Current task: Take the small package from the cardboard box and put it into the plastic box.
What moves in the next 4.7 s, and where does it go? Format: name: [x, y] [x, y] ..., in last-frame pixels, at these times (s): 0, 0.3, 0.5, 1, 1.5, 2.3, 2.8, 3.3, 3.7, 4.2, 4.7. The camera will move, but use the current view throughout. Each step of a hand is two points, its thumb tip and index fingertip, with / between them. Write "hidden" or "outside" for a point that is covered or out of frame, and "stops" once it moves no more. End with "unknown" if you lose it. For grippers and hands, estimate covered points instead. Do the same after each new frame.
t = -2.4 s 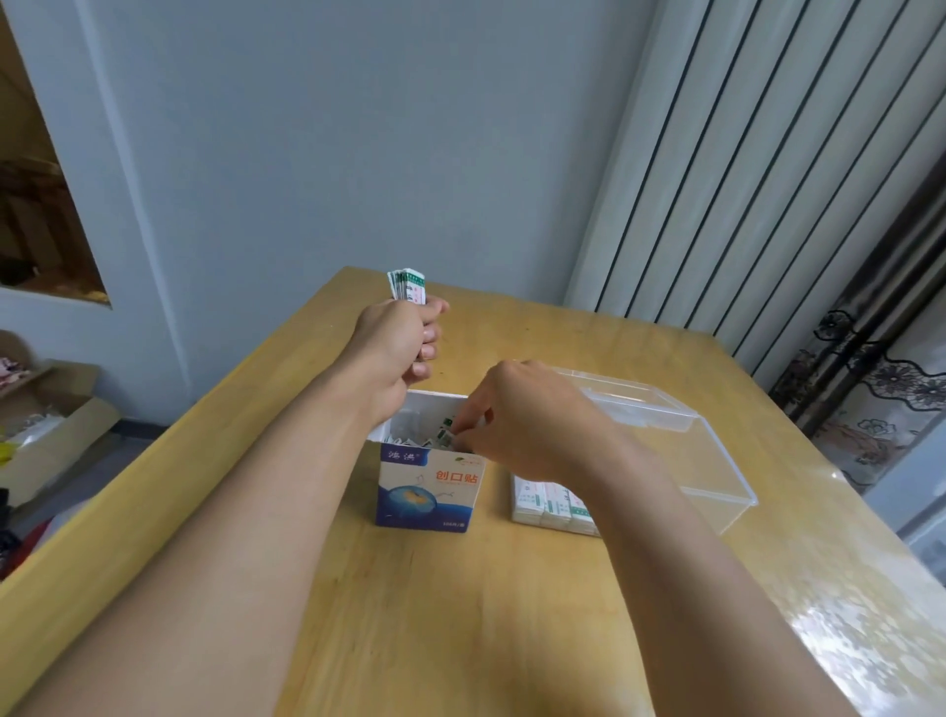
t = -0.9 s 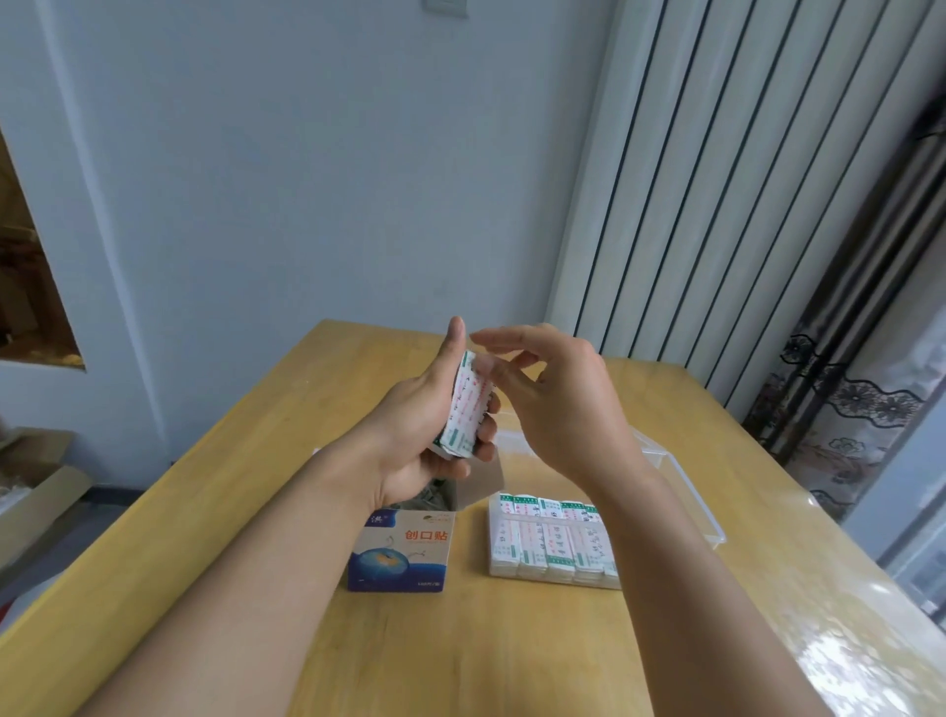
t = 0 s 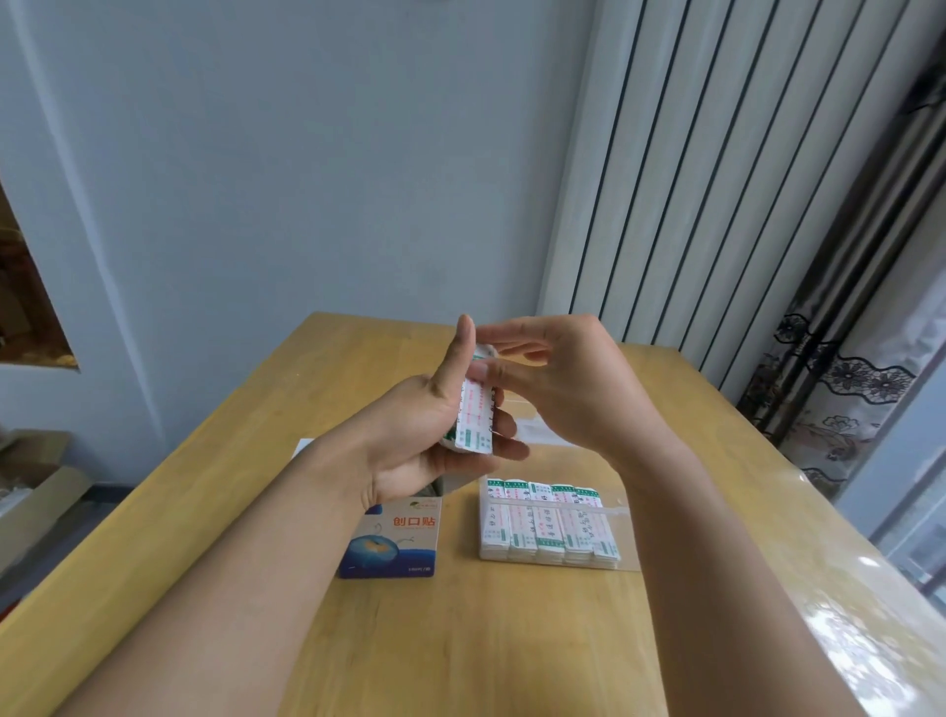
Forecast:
stack of green and white bandages: [473, 402] [483, 399] [484, 403] [496, 406] [505, 392] [523, 404] [511, 401] stops
small bunch of green and white bandages: hidden hidden hidden hidden [538, 388] [574, 407] [636, 472] [634, 532] [639, 536] [634, 540] [632, 538]
left hand: [477, 320]/[505, 404] [527, 381]/[520, 403] [535, 407]/[522, 405] [547, 429]/[533, 416] [518, 387]/[545, 390] [537, 390]/[553, 396] [519, 384]/[533, 395] [509, 385]/[529, 402] stops
right hand: [470, 364]/[469, 335] [486, 356]/[479, 342] [492, 365]/[487, 351] [509, 382]/[503, 351] [530, 361]/[530, 362] [575, 390]/[561, 400] [640, 453]/[649, 455] [640, 499]/[649, 503] [642, 483]/[645, 491] [632, 494]/[643, 502] [619, 509]/[625, 502]

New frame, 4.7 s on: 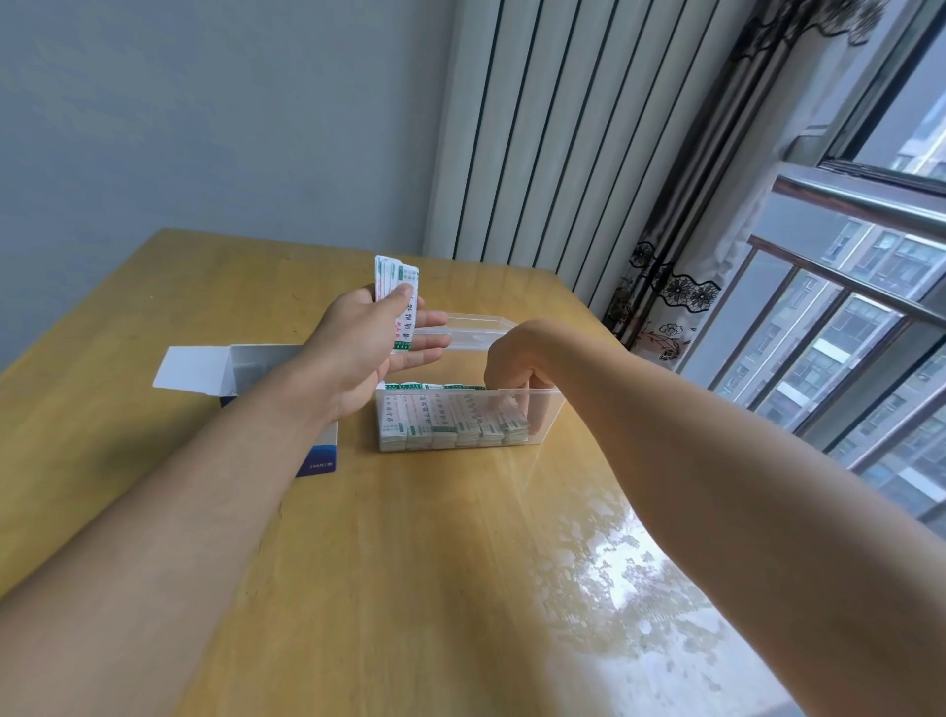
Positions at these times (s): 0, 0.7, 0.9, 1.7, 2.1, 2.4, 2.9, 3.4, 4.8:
stack of green and white bandages: [396, 303] [396, 303] [396, 302] [394, 301] [386, 295] [387, 298] [383, 291] [392, 288] [214, 256]
left hand: [403, 288]/[420, 306] [402, 288]/[420, 305] [403, 288]/[420, 303] [401, 287]/[417, 303] [395, 280]/[412, 295] [397, 281]/[416, 297] [399, 283]/[412, 285] [455, 326]/[421, 322] [232, 243]/[266, 264]
right hand: [502, 397]/[507, 393] [502, 376]/[501, 384] [502, 383]/[506, 389] [507, 377]/[505, 388] [490, 396]/[496, 391] [500, 412]/[500, 402] [502, 315]/[499, 311] [408, 277]/[395, 253] [303, 352]/[283, 360]

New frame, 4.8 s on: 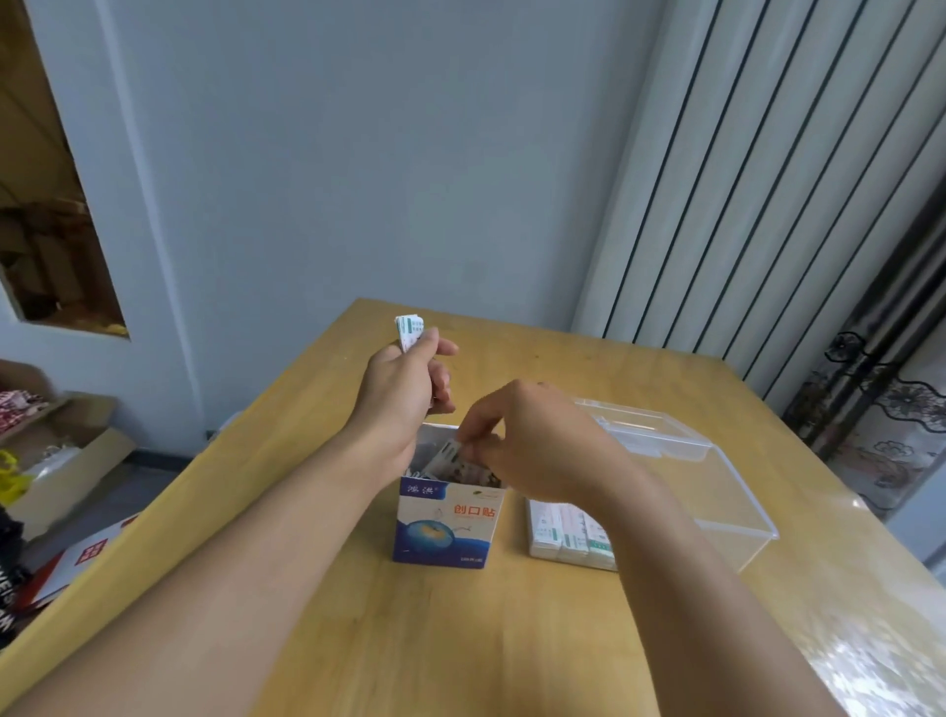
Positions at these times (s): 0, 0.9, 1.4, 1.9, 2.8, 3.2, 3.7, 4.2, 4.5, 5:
stack of green and white bandages: [412, 343] [454, 363] [485, 394] [474, 384] [502, 407] [496, 390] [493, 379] [519, 392] [572, 410] [795, 391]
single wrapped bandage: [446, 457] [475, 373] [541, 315] [477, 391] [523, 369] [495, 395] hidden hidden hidden hidden
left hand: [428, 332]/[453, 353] [463, 311]/[493, 374] [487, 353]/[529, 391] [453, 309]/[514, 375] [496, 319]/[547, 411] [472, 307]/[538, 382] [559, 401]/[540, 402] [530, 413]/[549, 411] [601, 437]/[606, 416] [718, 451]/[680, 383]
right hand: [474, 441]/[455, 447] [494, 332]/[486, 334] [567, 287]/[574, 267] [477, 380]/[469, 368] [547, 331]/[543, 330] [516, 356]/[517, 346] [516, 333]/[514, 270] [489, 359]/[481, 330] [546, 406]/[545, 387] [746, 378]/[738, 365]

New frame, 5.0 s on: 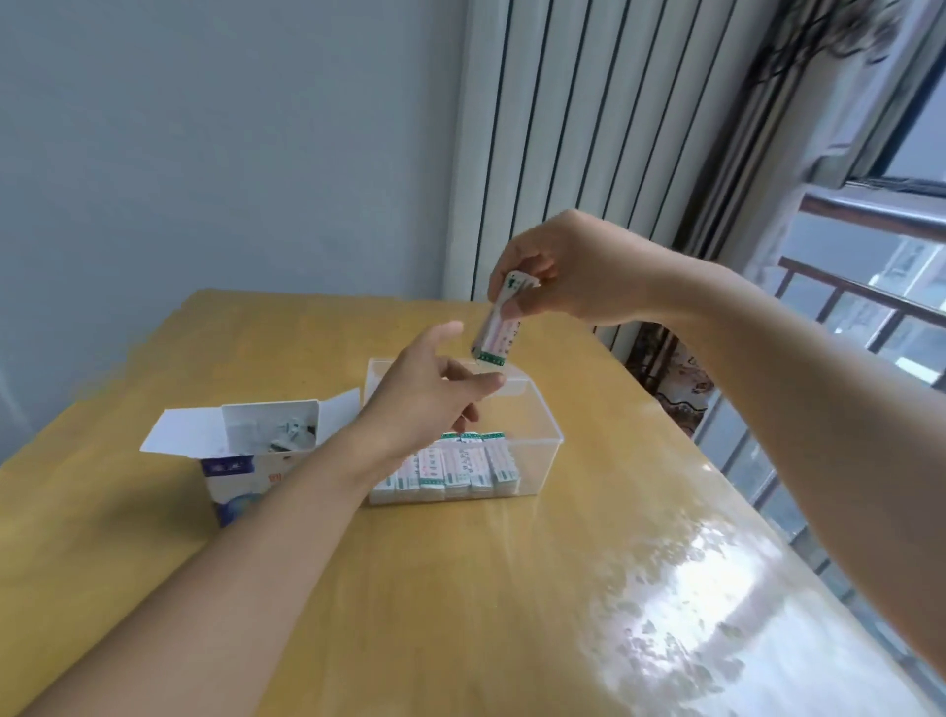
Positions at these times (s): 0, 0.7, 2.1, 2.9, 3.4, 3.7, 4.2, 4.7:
stack of green and white bandages: [503, 318] [523, 433] [528, 462] [525, 460] [528, 468] stops
left hand: [500, 380]/[474, 329] [524, 438]/[466, 463] [520, 500]/[510, 459] [520, 502]/[509, 460] [523, 501]/[511, 453] [522, 500]/[508, 458] [489, 475]/[493, 426] [383, 362]/[379, 339]
right hand: [505, 315]/[493, 305] [515, 431]/[504, 419] [525, 418]/[501, 428] [518, 399]/[496, 397] [526, 417]/[514, 426] [511, 419]/[509, 427] [510, 426]/[490, 431] [494, 352]/[474, 359]

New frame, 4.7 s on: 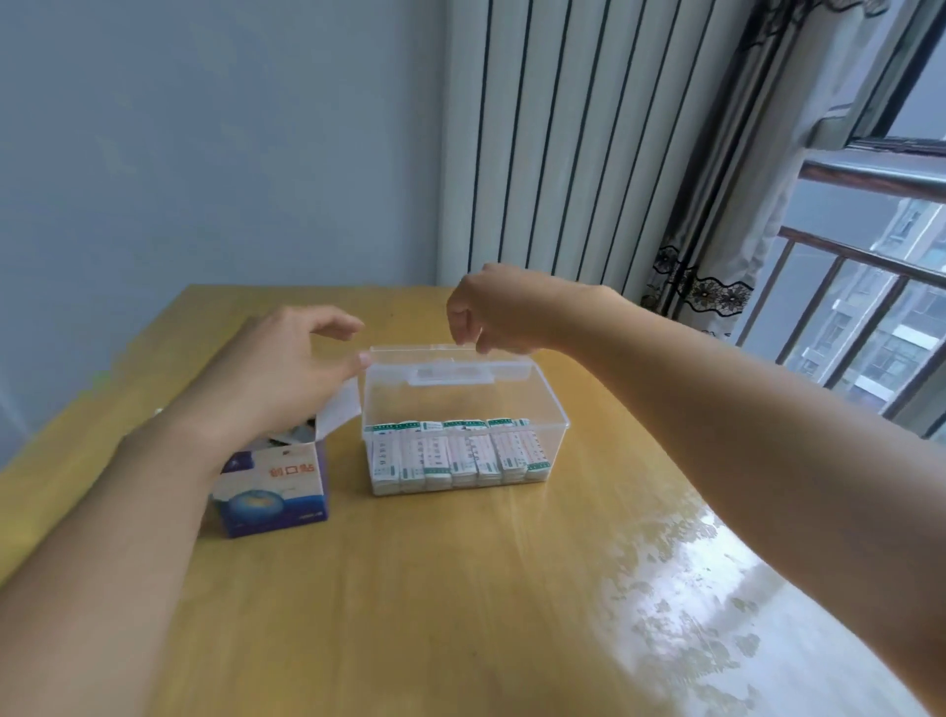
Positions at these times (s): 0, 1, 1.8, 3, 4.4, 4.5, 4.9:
blue and white cardboard bandage box: [270, 476] [220, 432] [222, 450] [256, 440] stops
stack of green and white bandages: hidden [214, 433] [232, 422] [251, 358] [472, 357] [470, 353] [450, 353]
left hand: [372, 348]/[368, 325] [252, 467]/[212, 385] [264, 474]/[176, 343] [210, 409]/[141, 335] [473, 334]/[504, 353] [476, 336]/[502, 350] [471, 340]/[486, 345]
right hand: [488, 334]/[468, 341] [245, 414]/[213, 414] [227, 416]/[219, 426] [271, 317]/[272, 312] [476, 345]/[482, 323] [481, 344]/[489, 328] [478, 335]/[483, 302]

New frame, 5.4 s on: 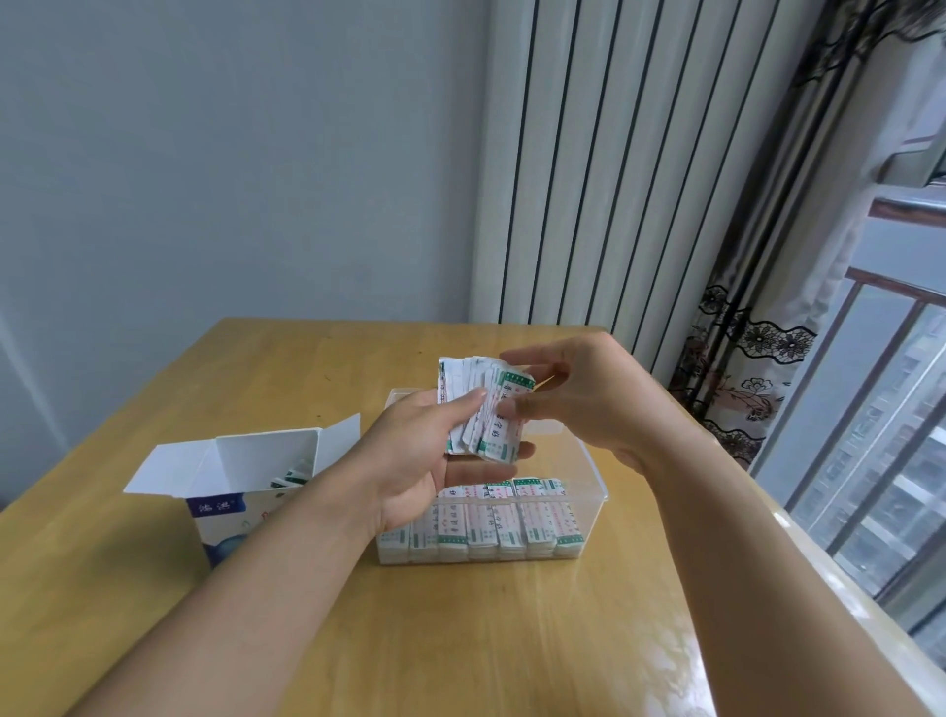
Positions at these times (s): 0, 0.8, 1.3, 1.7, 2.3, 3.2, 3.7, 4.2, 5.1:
stack of green and white bandages: [470, 407] [452, 403] [443, 395] [438, 395] [441, 375] [445, 383] [446, 384] [522, 465] [526, 463]
small bunch of green and white bandages: [506, 415] [492, 407] [475, 404] [467, 403] [549, 425] [562, 499] [560, 507] stops
left hand: [489, 393]/[508, 396] [469, 384]/[504, 404] [454, 396]/[472, 420] [443, 407]/[470, 419] [441, 402]/[470, 389] [441, 408]/[472, 399] [444, 408]/[473, 399] [502, 468]/[497, 495] [536, 455]/[527, 493]
right hand: [497, 406]/[500, 355] [490, 404]/[497, 370] [469, 404]/[477, 384] [473, 391]/[463, 390] [556, 405]/[542, 395] [545, 482]/[528, 464] [556, 476]/[520, 461] [555, 474]/[529, 444] [556, 470]/[527, 450]

